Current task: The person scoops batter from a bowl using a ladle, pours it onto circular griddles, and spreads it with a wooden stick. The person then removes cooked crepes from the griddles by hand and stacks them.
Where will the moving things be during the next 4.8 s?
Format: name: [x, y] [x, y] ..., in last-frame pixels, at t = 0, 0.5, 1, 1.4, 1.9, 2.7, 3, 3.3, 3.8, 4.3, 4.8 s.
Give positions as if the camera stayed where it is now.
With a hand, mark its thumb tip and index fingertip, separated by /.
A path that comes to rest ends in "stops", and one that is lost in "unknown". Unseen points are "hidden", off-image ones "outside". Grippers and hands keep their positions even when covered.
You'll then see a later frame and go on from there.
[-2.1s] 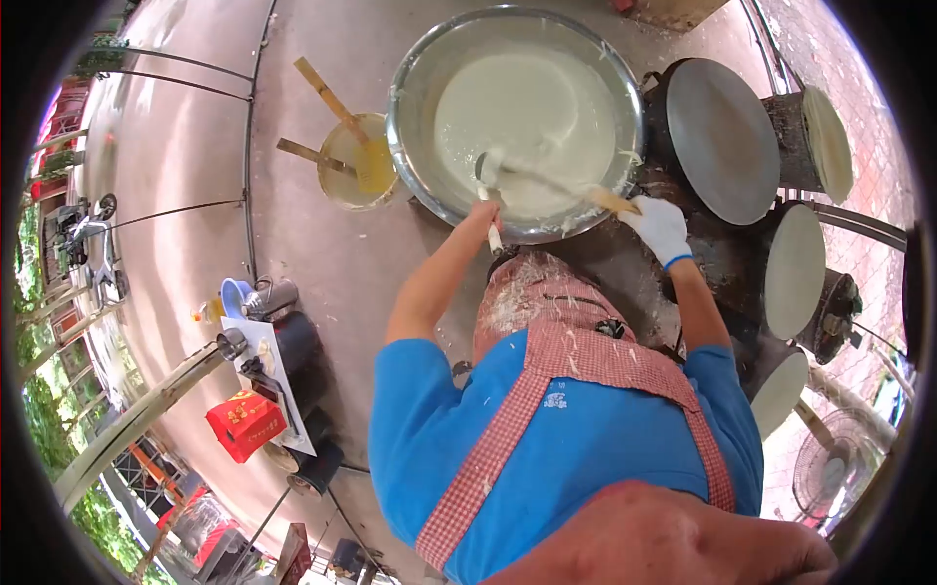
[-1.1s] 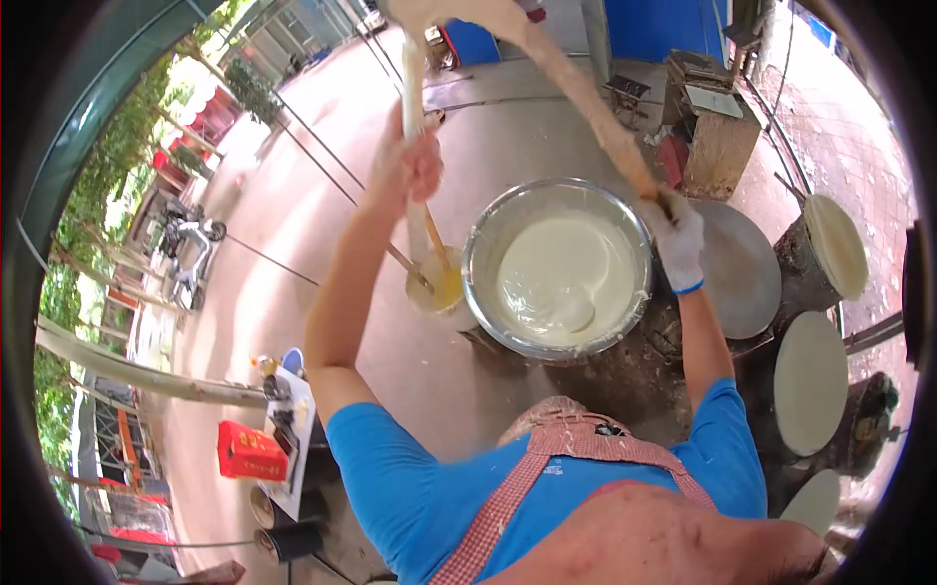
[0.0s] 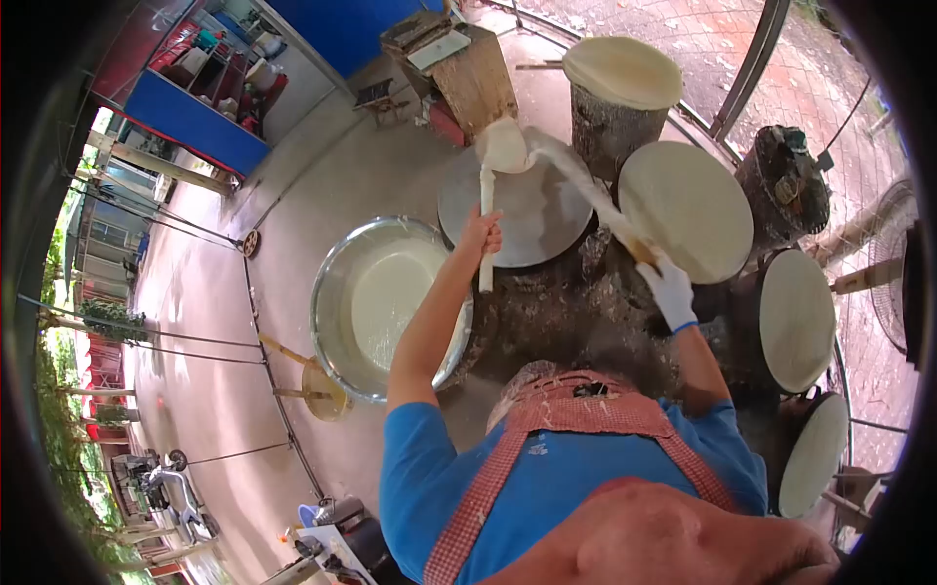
metal ladle with white handle: [488, 193] [474, 152] [434, 278] [434, 284] [426, 311] [437, 359] [438, 374] [438, 387] [440, 397] [423, 412] [405, 420]
long flat wooden spreading stick: [597, 197] [548, 182] [562, 182] [524, 190] [531, 192] [521, 206] [509, 198] [517, 176] [512, 191] [564, 250] [519, 271]
left hand: [503, 212]/[494, 206] [481, 198]/[472, 168] [444, 310]/[428, 283] [437, 320]/[421, 294] [445, 333]/[420, 317] [459, 376]/[437, 366] [456, 386]/[434, 378] [458, 396]/[438, 390] [463, 410]/[446, 401] [432, 422]/[429, 427] [406, 451]/[414, 421]
right hand: [642, 265]/[650, 251] [582, 227]/[584, 216] [575, 227]/[576, 227] [549, 228]/[547, 223] [576, 210]/[572, 213] [584, 202]/[584, 210] [567, 194]/[562, 198] [554, 180]/[554, 182] [552, 182]/[548, 184] [607, 325]/[609, 312] [533, 311]/[537, 301]

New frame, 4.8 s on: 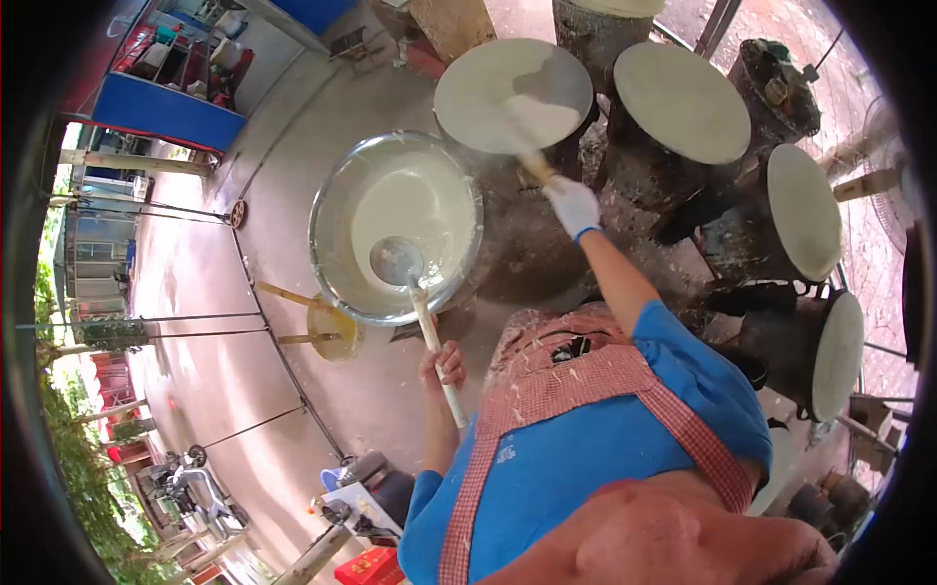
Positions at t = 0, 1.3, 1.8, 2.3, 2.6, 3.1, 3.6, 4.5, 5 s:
metal ladle with white handle: [425, 319] [483, 276] [471, 274] [456, 268] [456, 215] [509, 141] [560, 204] [786, 224] [776, 173]
long flat wooden spreading stick: [527, 151] [586, 98] [571, 98] [586, 77] [587, 84] [554, 139] [628, 200] [795, 314] [790, 228]
left hand: [430, 353]/[434, 320] [489, 300]/[485, 308] [476, 294]/[471, 309] [458, 287]/[458, 292] [460, 224]/[459, 237] [508, 142]/[504, 154] [550, 208]/[565, 210] [788, 228]/[775, 229] [780, 187]/[774, 184]
right hand: [548, 188]/[550, 181] [611, 137]/[611, 138] [590, 122]/[588, 120] [602, 102]/[603, 103] [615, 122]/[619, 121] [593, 185]/[598, 180] [651, 263]/[665, 246] [771, 366]/[767, 366] [780, 275]/[784, 273]

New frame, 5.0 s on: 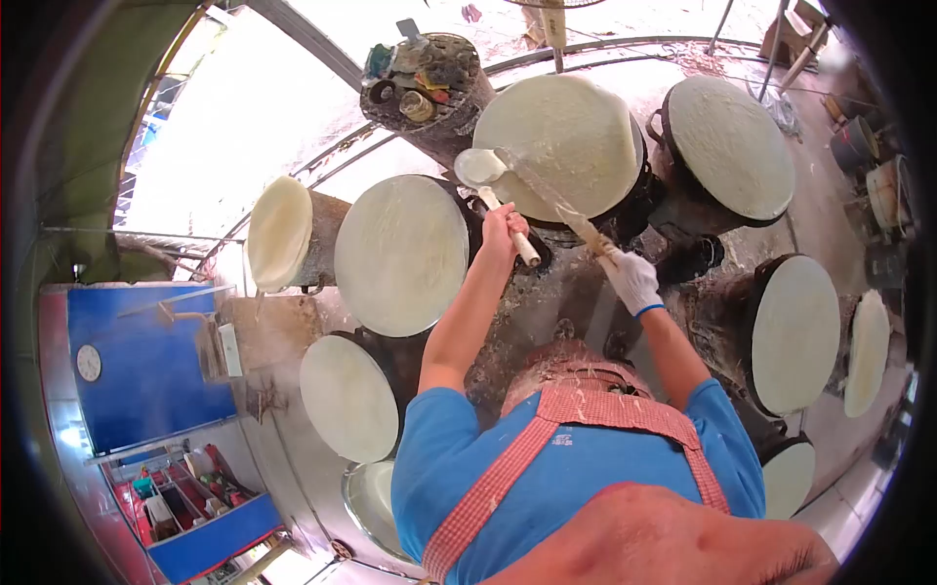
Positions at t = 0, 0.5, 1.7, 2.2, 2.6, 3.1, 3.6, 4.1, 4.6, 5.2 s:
metal ladle with white handle: [493, 202] [470, 238] [700, 394] [726, 434] [709, 445] [707, 482] [690, 486] [673, 487] [701, 453] [712, 396]
long flat wooden spreading stick: [561, 209] [534, 220] [752, 516] [668, 527] [689, 573] [666, 553] [736, 492] [824, 509] hidden hidden
large thin round crepe: [788, 480] [788, 480] [788, 480] [788, 480] [788, 480] [788, 480] [771, 498] [793, 501] [800, 555] [820, 519]
left hand: [511, 203]/[505, 213] [471, 244]/[466, 257] [681, 394]/[682, 403] [719, 429]/[719, 441] [701, 445]/[692, 442] [699, 483]/[702, 490] [679, 486]/[674, 494] [662, 491]/[653, 495] [686, 454]/[694, 462] [700, 403]/[711, 406]
right hand: [605, 258]/[606, 244] [595, 287]/[595, 280] [713, 535]/[713, 536] [618, 549]/[626, 559] [675, 572]/[672, 577] outside [724, 530]/[732, 532] [801, 540]/[803, 539] outside unknown

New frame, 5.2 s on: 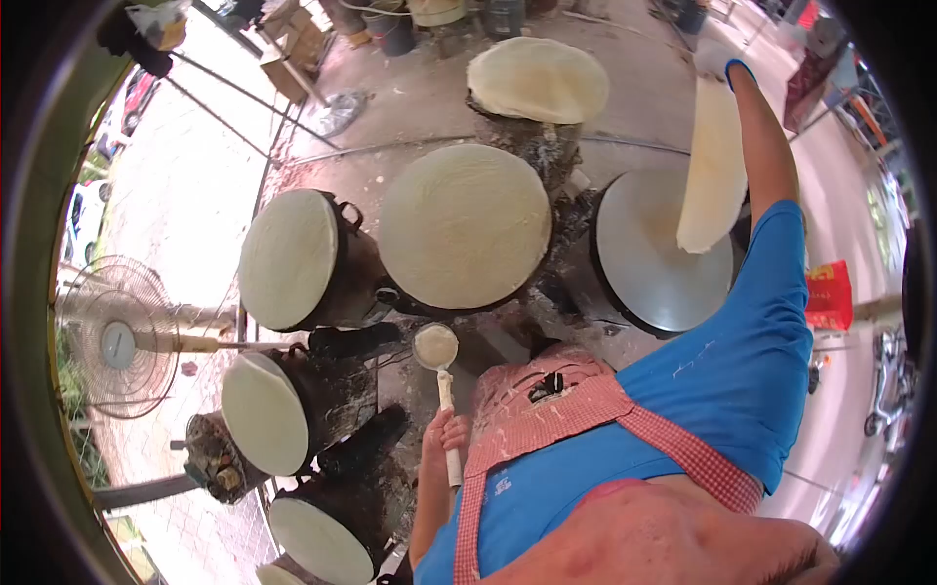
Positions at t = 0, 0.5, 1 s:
metal ladle with white handle: [445, 395] [422, 374] [419, 379]
long flat wooden spreading stick: [738, 56] outside hidden
large thin round crepe: [713, 161] [543, 51] [532, 80]
left hand: [447, 409]/[455, 397] [424, 390]/[429, 392] [425, 392]/[427, 375]
right hand: [700, 64]/[702, 62] [619, 40]/[616, 49] [590, 102]/[603, 112]

